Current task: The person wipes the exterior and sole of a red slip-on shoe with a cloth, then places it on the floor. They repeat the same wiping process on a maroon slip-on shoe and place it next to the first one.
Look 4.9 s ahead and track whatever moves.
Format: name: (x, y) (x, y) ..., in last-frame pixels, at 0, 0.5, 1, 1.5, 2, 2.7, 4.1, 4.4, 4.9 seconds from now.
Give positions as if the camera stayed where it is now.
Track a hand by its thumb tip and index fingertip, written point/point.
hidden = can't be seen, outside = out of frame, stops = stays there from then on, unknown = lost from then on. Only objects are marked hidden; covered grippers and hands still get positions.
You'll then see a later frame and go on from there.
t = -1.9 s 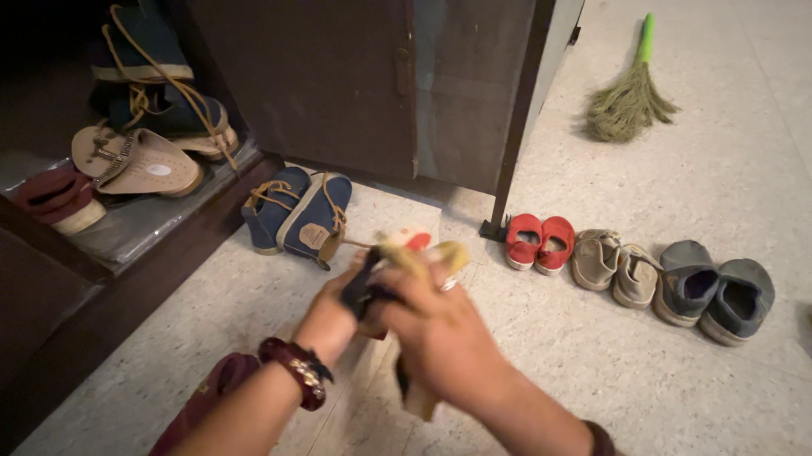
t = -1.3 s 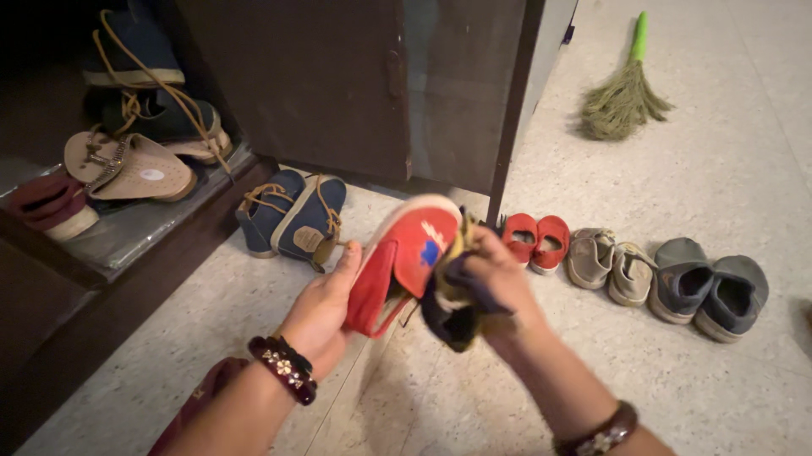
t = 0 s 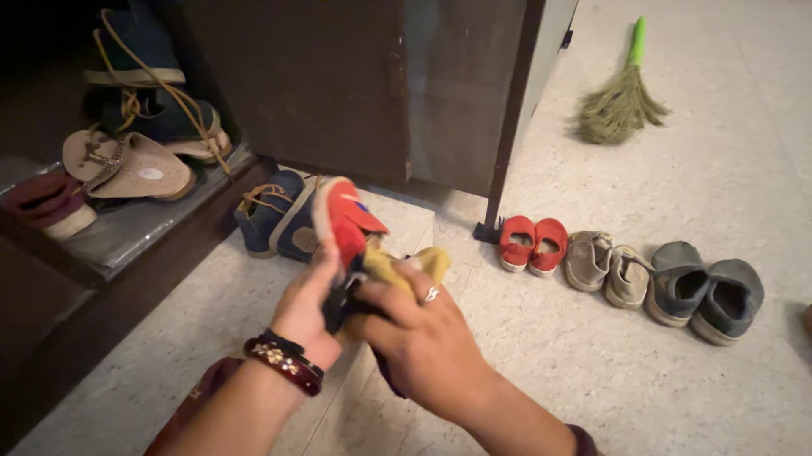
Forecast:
red slip-on shoe with blue logo: (345, 228) (379, 252) (370, 254) (397, 281) (423, 283) (390, 293) (368, 314) (352, 247) (384, 296)
yellow, navy and white striped cloth: (387, 276) (425, 289) (405, 299) (462, 304) (481, 326) (431, 293) (419, 268) (411, 272) (440, 246)
left hand: (326, 241)/(361, 237) (338, 241)/(376, 259) (339, 243)/(376, 255) (369, 265)/(401, 298) (411, 307)/(402, 292) (382, 274)/(389, 285) (366, 268)/(364, 254) (346, 260)/(347, 238) (378, 284)/(382, 249)
right hand: (382, 339)/(357, 325) (444, 275)/(440, 238) (407, 323)/(383, 307) (474, 240)/(458, 234) (473, 244)/(466, 255) (434, 284)/(431, 247) (419, 319)/(385, 285) (395, 331)/(366, 294) (427, 294)/(405, 261)

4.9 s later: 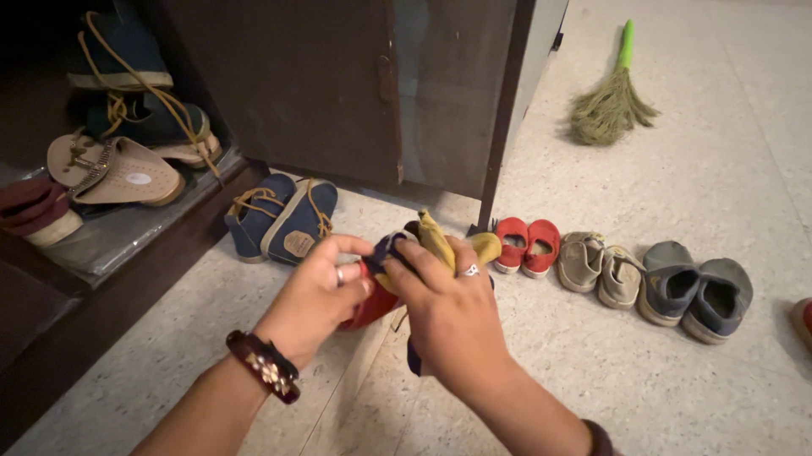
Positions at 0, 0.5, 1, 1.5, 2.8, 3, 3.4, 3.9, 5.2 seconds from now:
red slip-on shoe with blue logo: (373, 299) (363, 304) (343, 247) (376, 292) (366, 292) (325, 247) (363, 299) (347, 268) (389, 263)
yellow, navy and white striped cloth: (428, 247) (408, 262) (391, 273) (422, 280) (414, 257) (396, 277) (419, 260) (405, 259) (437, 305)
left hand: (367, 286)/(371, 251) (367, 271)/(377, 228) (314, 225)/(319, 189) (373, 261)/(383, 237) (355, 267)/(323, 208) (316, 239)/(292, 212) (360, 279)/(374, 272) (334, 246)/(355, 232) (361, 250)/(384, 239)
right hand: (415, 296)/(393, 263) (412, 297)/(391, 251) (392, 321)/(364, 275) (427, 274)/(413, 230) (405, 316)/(382, 276) (380, 332)/(362, 302) (417, 311)/(393, 267) (399, 315)/(371, 279) (452, 264)/(439, 231)

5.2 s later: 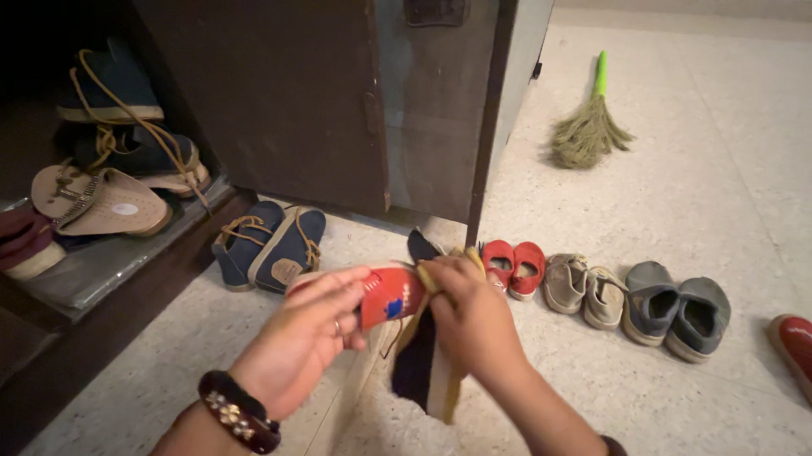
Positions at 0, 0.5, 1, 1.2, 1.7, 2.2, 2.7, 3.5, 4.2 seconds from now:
red slip-on shoe with blue logo: (378, 295) (371, 284) (332, 269) (342, 266) (348, 274) (370, 314) (345, 265) (366, 322) (347, 328)
yellow, navy and white striped cloth: (426, 336) (385, 357) (367, 319) (374, 315) (383, 300) (413, 298) (386, 298) (402, 379) (401, 288)
left hand: (350, 284)/(373, 272) (358, 294)/(355, 255) (300, 271)/(307, 247) (310, 276)/(317, 254) (328, 267)/(343, 242) (330, 262)/(377, 263) (274, 233)/(339, 230) (344, 280)/(374, 282) (345, 293)/(364, 283)
right hand: (441, 294)/(426, 261) (417, 305)/(426, 260) (368, 367)/(346, 322) (371, 360)/(349, 323) (389, 341)/(370, 294) (419, 318)/(400, 284) (396, 340)/(372, 295) (424, 299)/(412, 276) (384, 344)/(366, 325)

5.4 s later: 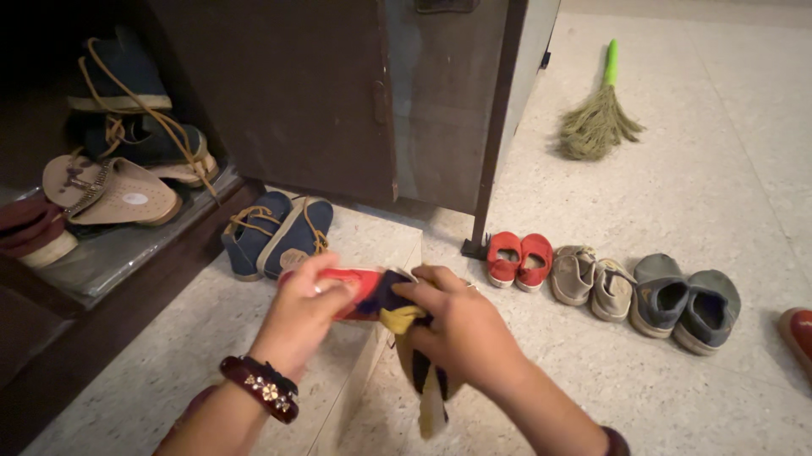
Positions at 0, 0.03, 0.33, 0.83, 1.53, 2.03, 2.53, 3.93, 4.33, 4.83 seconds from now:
red slip-on shoe with blue logo: (349, 291) (348, 291) (380, 356) (335, 288) (303, 240) (342, 276) (351, 189) (392, 268) (410, 252) (455, 215)
yellow, navy and white striped cloth: (409, 323) (410, 329) (408, 322) (383, 363) (342, 333) (367, 337) stops
left hand: (347, 281)/(342, 260) (342, 283)/(333, 256) (372, 323)/(375, 264) (322, 289)/(303, 221) (267, 242)/(259, 210) (310, 252)/(319, 244) (312, 263)/(296, 221) (334, 286)/(314, 240) (345, 264)/(313, 228) (313, 207)/(362, 229)
right hand: (411, 333)/(398, 285) (413, 333)/(399, 288) (413, 320)/(393, 283) (401, 367)/(369, 350) (389, 288)/(390, 274) (347, 323)/(363, 235) (366, 242)/(377, 183) (403, 273)/(420, 233) (413, 275)/(438, 244) (453, 267)/(480, 233)

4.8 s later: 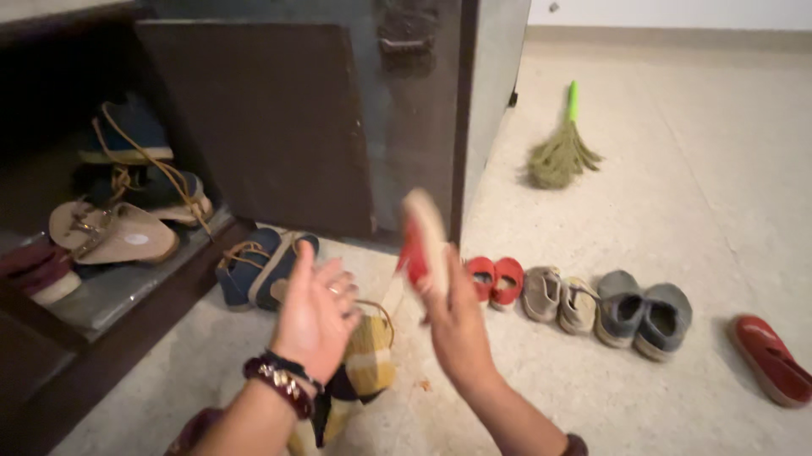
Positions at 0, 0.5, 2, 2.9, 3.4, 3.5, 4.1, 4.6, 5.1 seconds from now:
red slip-on shoe with blue logo: (422, 246) (417, 295) (416, 260) (653, 286) (759, 346) (756, 349) (727, 336) (718, 345) (718, 345)
left hand: (299, 244)/(344, 261) (341, 249)/(373, 255) (333, 180)/(383, 204) (556, 276)/(527, 235) (612, 294)/(583, 245) (619, 294)/(590, 245) (595, 287)/(567, 241) (456, 315)/(426, 263) (341, 396)/(358, 332)
right hand: (422, 291)/(447, 260) (442, 295)/(399, 316) (430, 352)/(419, 322) (636, 323)/(641, 315) (733, 372)/(741, 373) (732, 371)/(739, 370) (725, 357)/(729, 335) (533, 296)/(551, 269) (404, 357)/(415, 312)

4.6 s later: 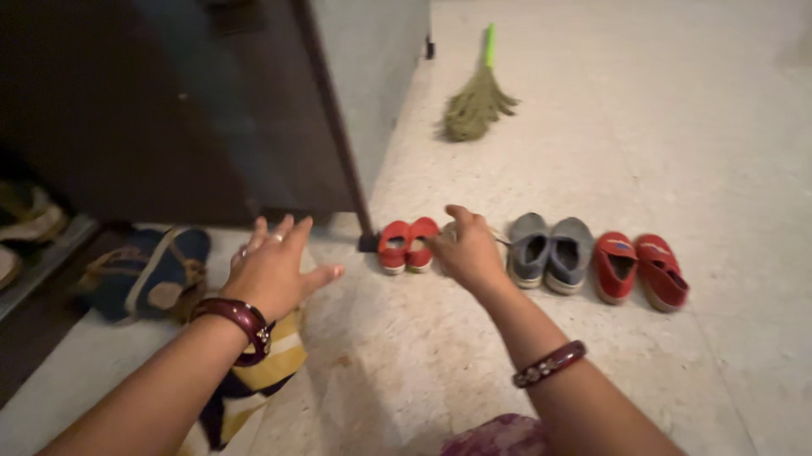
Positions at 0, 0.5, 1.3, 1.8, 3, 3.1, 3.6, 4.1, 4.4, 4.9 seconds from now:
yellow, navy and white striped cloth: (258, 367) (245, 346) (259, 304) (243, 322) (207, 315) (197, 314) (257, 307) (276, 302) (297, 284) (321, 263)
maroon slip-on shoe: hidden hidden outside outside (193, 368) (201, 357) (230, 292) (233, 298) (241, 286) (282, 287)
left hand: (340, 272)/(308, 221) (234, 373)/(252, 304) (140, 380)/(120, 362) (100, 394)/(105, 385) (206, 286)/(210, 270) (208, 272)/(222, 258) (238, 240)/(246, 244) (225, 229)/(241, 265) (204, 235)/(226, 264) (257, 277)/(263, 289)
right hand: (431, 239)/(451, 208) (287, 324)/(301, 275) (287, 320)/(281, 257) (277, 337)/(261, 275) (247, 353)/(227, 293) (242, 368)/(207, 314) (277, 286)/(268, 269) (296, 269)/(276, 267) (309, 262)/(294, 261) (322, 258)/(316, 250)

